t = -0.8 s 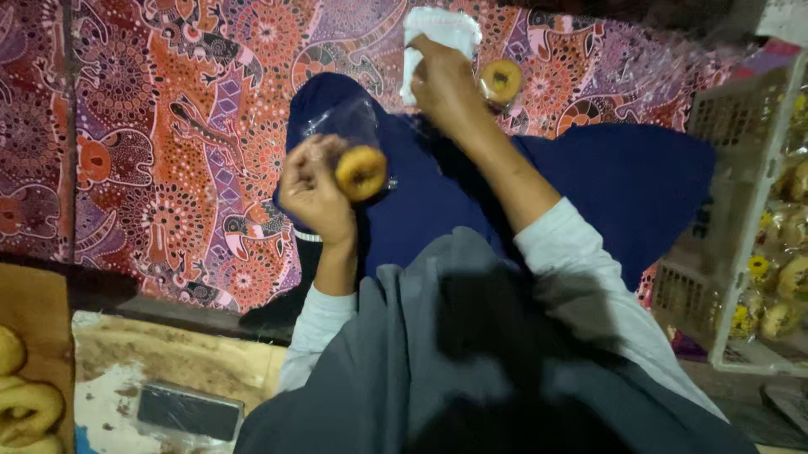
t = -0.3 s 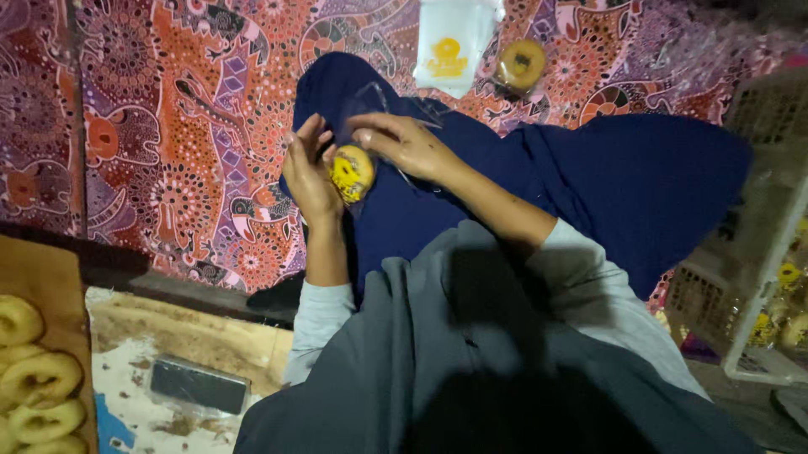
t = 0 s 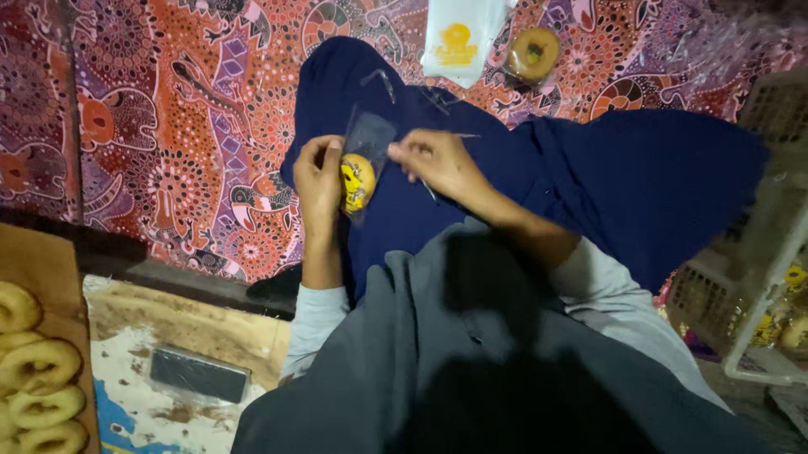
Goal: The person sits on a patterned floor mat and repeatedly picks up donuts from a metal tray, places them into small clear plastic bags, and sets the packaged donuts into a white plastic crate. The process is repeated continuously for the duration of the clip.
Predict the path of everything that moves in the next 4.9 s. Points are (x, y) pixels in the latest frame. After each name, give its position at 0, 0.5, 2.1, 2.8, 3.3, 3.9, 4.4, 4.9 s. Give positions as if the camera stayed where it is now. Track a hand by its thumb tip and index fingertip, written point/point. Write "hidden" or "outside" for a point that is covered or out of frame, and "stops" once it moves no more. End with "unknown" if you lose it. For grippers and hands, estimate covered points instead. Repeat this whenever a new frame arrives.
donut in clear bag with yellow logo: (356, 182) (361, 139) hidden hidden (551, 66) stops
chocolate sprinkle donut: hidden hidden outside outside outside outside (456, 170) (378, 285)
clear plastic bag with yellow logo: hidden hidden outside outside outside outside (417, 87) (386, 176)
left hand: (334, 143)/(337, 140) (325, 136)/(328, 141) outside outside outside outside (437, 132)/(438, 107) (364, 155)/(372, 142)
right hand: (394, 151)/(398, 154) (386, 123)/(386, 121) outside outside outside (456, 28)/outside (464, 114)/(465, 69) (396, 189)/(394, 176)

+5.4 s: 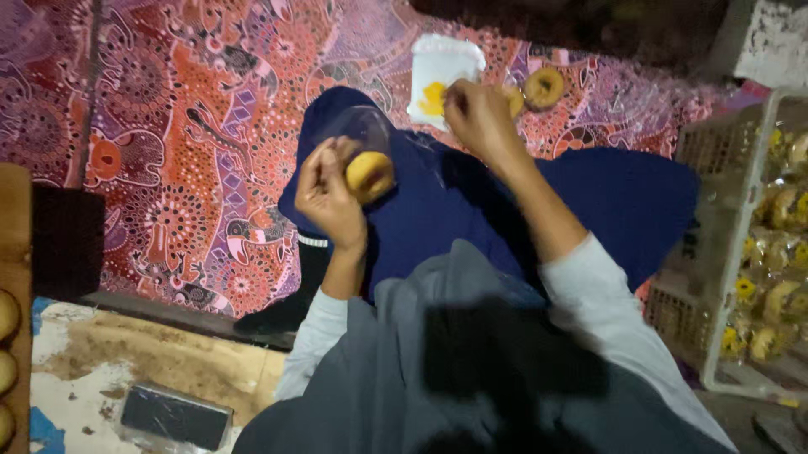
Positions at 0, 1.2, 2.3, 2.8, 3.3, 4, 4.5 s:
donut in clear bag with yellow logo: (510, 101) (510, 101) (510, 101) (510, 101) (510, 101) (531, 76) (569, 89)
chocolate sprinkle donut: (369, 175) (524, 129) outside outside hidden hidden hidden
clear plastic bag with yellow logo: (364, 154) (461, 138) (666, 193) outside hidden hidden hidden
left hand: (332, 147)/(337, 133) (429, 147)/(426, 147) (676, 135)/(688, 178) (633, 165)/(627, 183) (437, 67)/(431, 72) (489, 60)/(521, 65) (554, 75)/(563, 50)
right hand: (432, 99)/(433, 96) (450, 137)/(459, 101) (646, 223)/(737, 174) (786, 307)/outside (769, 179)/(775, 164) (537, 111)/(544, 80) (595, 109)/(653, 75)

